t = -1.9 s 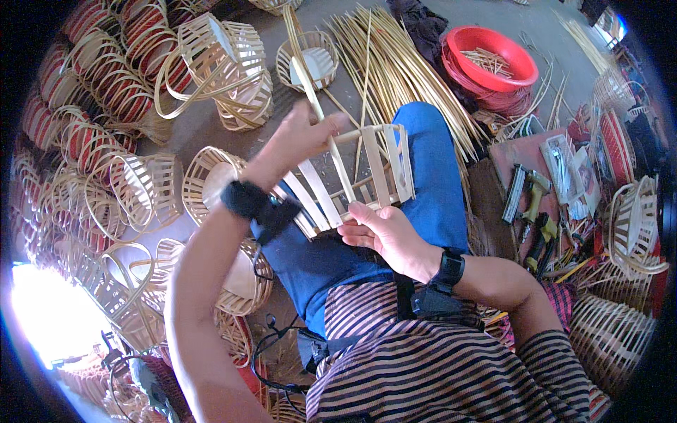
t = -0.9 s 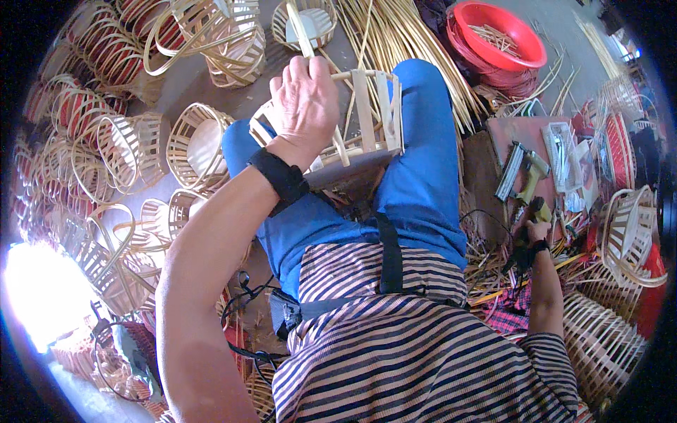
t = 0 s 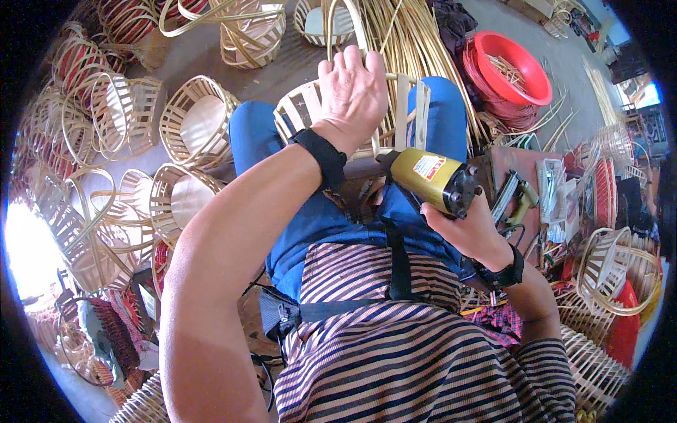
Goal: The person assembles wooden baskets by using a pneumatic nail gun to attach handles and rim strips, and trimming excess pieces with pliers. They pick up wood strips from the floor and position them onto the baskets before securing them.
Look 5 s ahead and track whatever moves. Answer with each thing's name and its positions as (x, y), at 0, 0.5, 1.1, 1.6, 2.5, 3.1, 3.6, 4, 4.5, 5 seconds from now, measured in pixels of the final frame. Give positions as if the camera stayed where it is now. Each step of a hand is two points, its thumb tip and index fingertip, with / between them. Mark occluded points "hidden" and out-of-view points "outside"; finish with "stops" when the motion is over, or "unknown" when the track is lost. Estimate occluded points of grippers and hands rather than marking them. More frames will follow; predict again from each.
oval slatted wooden basket with handle: (360, 122) (362, 122) (359, 135) (350, 140) (357, 142) (326, 120) (318, 114) (310, 169) (260, 208) (253, 218)
gold nail gun with black magazine: (432, 182) (429, 183) (470, 168) (453, 157) (486, 162) (519, 229) (513, 227) (521, 233) stops
left hand: (383, 68)/(377, 61) (388, 67)/(382, 60) (384, 110)/(353, 33) (370, 144)/(358, 61) (347, 142)/(339, 57) (415, 134)/(413, 123) (388, 121)/(392, 105) (239, 136)/(248, 146) (190, 185)/(203, 198) (189, 190)/(196, 202)
right hand: (434, 201)/(431, 182) (435, 200)/(431, 177) (459, 197)/(458, 170) (440, 189)/(436, 161) (472, 176)/(469, 153) (515, 229)/(526, 224) (511, 224)/(522, 219) (477, 176)/(486, 162) (400, 168)/(401, 162) (406, 179)/(414, 178)

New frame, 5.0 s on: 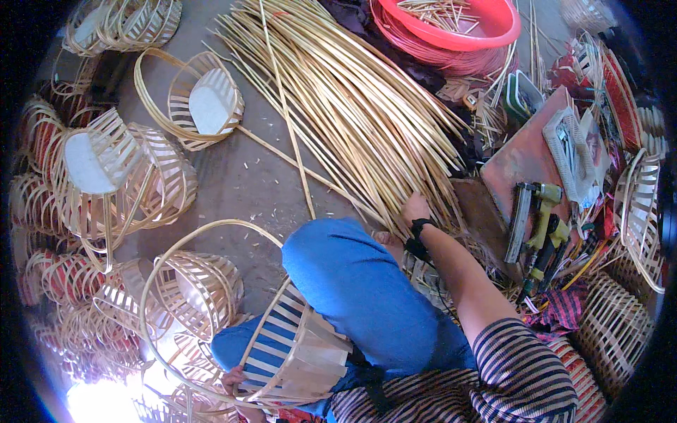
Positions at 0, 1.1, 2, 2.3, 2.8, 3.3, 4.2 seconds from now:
oval slatted wooden basket with handle: (294, 349) (306, 349) (301, 346) (305, 343) (309, 341) (312, 337) (302, 344)
long thin wood strip: hidden (287, 138) (287, 138) (287, 138) (273, 121) (271, 122) (288, 135)
long thin wood strip: hidden (279, 142) (279, 142) (279, 142) (267, 125) (265, 124) (256, 171)
left hand: (237, 373)/(247, 367) (249, 376)/(254, 373) (255, 379)/(259, 367) (251, 382)/(259, 372) (251, 386)/(261, 374) (252, 387)/(265, 374) (258, 383)/(269, 357)
right hand: (410, 197)/(417, 189) (403, 185)/(398, 178) (404, 171)/(407, 169) (373, 184)/(371, 179) (366, 182)/(375, 180) (369, 175)/(371, 173) (407, 146)/(407, 135)

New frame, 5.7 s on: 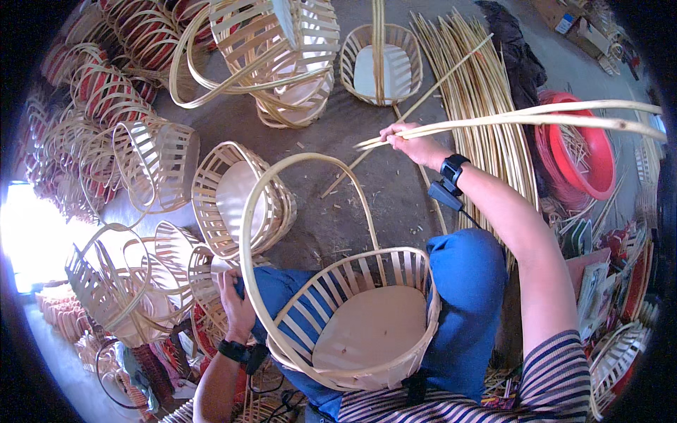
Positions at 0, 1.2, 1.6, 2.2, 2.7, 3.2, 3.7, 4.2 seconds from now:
oval slatted wooden basket with handle: (358, 319) (358, 319) (381, 307) (389, 298) (395, 279) (391, 283) (406, 278) (411, 283)
long thin wood strip: (518, 119) (607, 188) (549, 141) (523, 172) (368, 160) (365, 196) (348, 127) (378, 166)
long thin wood strip: (529, 110) (652, 232) (542, 378) (542, 378) hidden hidden hidden hidden
long thin wood strip: (407, 114) (618, 195) hidden hidden hidden hidden hidden hidden
left hand: (254, 276)/(246, 268) (248, 243)/(245, 231) (349, 290)/(351, 271) (379, 256)/(371, 252) (405, 221)/(401, 225) (407, 228)/(403, 177) (383, 289)/(414, 221) (398, 293)/(429, 226)
right hand: (394, 129)/(389, 132) (549, 212)/(545, 213) (531, 233)/(527, 240) (532, 203)/(525, 208) (457, 324)/(453, 331) (416, 335)/(411, 337) (384, 297)/(376, 297) (536, 310)/(547, 299)

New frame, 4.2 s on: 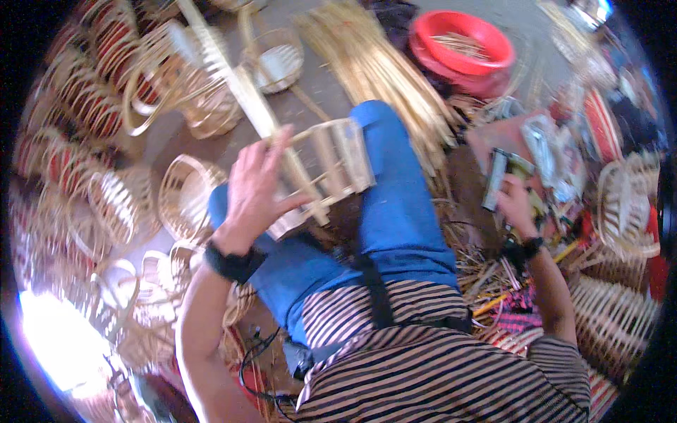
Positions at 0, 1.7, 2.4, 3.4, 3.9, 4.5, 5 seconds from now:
oval slatted wooden basket with handle: (315, 174) (334, 175) (325, 180) (305, 193) (280, 200) (312, 123) (353, 117)
gold nail gun with black magazine: (532, 206) (348, 236) (308, 216) (476, 183) (551, 207) stops
olive staple gun with silver magazine: (506, 174) (506, 174) (506, 174) (506, 174) (506, 174) (507, 176) (531, 154)
long thin wood strip: (249, 100) (313, 101) (297, 85) (242, 87) (154, 80) (155, 146) (160, 171)
left hand: (314, 191)/(290, 115) (355, 163)/(322, 79) (290, 66)/(314, 74) (253, 97)/(219, 58) (183, 79)/(186, 68) (237, 106)/(250, 80) (240, 89)/(250, 59)
right hand: (499, 186)/(503, 171) (427, 224)/(418, 212) (426, 193)/(410, 166) (495, 194)/(488, 168) (541, 217)/(557, 200) (512, 167)/(522, 163) (502, 150)/(503, 155)

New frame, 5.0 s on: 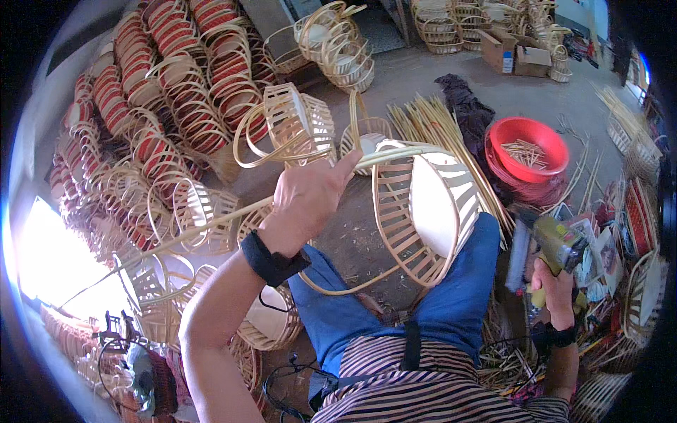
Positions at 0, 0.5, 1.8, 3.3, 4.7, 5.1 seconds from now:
oval slatted wooden basket with handle: (425, 211) (435, 196) (400, 217) (383, 255) (373, 258) (375, 257)
olive staple gun with silver magazine: (545, 249) (430, 238) (546, 259) (553, 261) stops
long thin wood strip: (264, 203) (266, 215) (304, 121) (315, 162) (322, 183) (330, 182)
left hand: (347, 167)/(359, 145) (359, 181)/(358, 166) (328, 131)/(339, 118) (338, 164)/(334, 145) (323, 188)/(328, 164) (329, 191)/(340, 162)
right hand: (539, 253)/(539, 257) (413, 257)/(413, 257) (548, 255)/(544, 252) (415, 181)/(422, 184) (410, 169)/(425, 163) (494, 204)/(508, 184)

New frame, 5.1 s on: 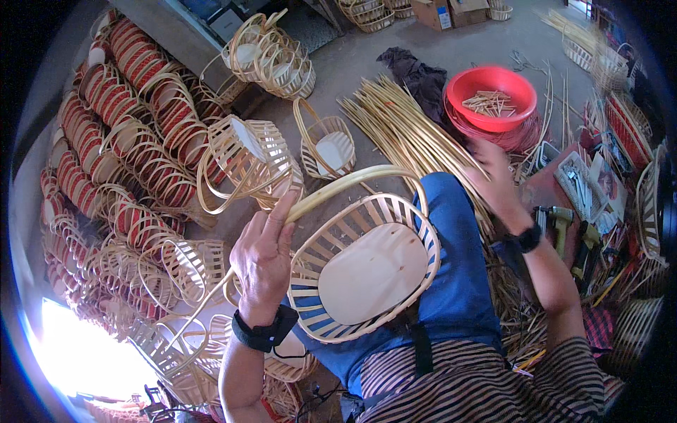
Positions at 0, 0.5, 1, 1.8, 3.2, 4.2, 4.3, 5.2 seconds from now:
oval slatted wooden basket with handle: (364, 268) (367, 267) (364, 268) (366, 269) (364, 267) (359, 275) (362, 274) (354, 289)
olive staple gun with silver magazine: (553, 222) (550, 227) (499, 206) (459, 216) (412, 206) (381, 240) (384, 241) (366, 271)
long thin wood strip: (294, 209) (299, 208) (305, 200) (314, 201) (257, 211) (310, 196) (313, 195) (284, 204)
left hand: (296, 218)/(296, 187) (308, 211)/(297, 197) (318, 201)/(306, 193) (325, 202)/(314, 192) (251, 216)/(259, 200) (319, 194)/(306, 172) (317, 194)/(307, 172) (290, 201)/(281, 179)
right hand: (476, 172)/(484, 146) (558, 224)/(571, 213) (498, 219)/(495, 203) (455, 227)/(446, 212) (424, 215)/(416, 191) (409, 255)/(404, 240) (410, 255)/(405, 240) (398, 252)/(387, 237)

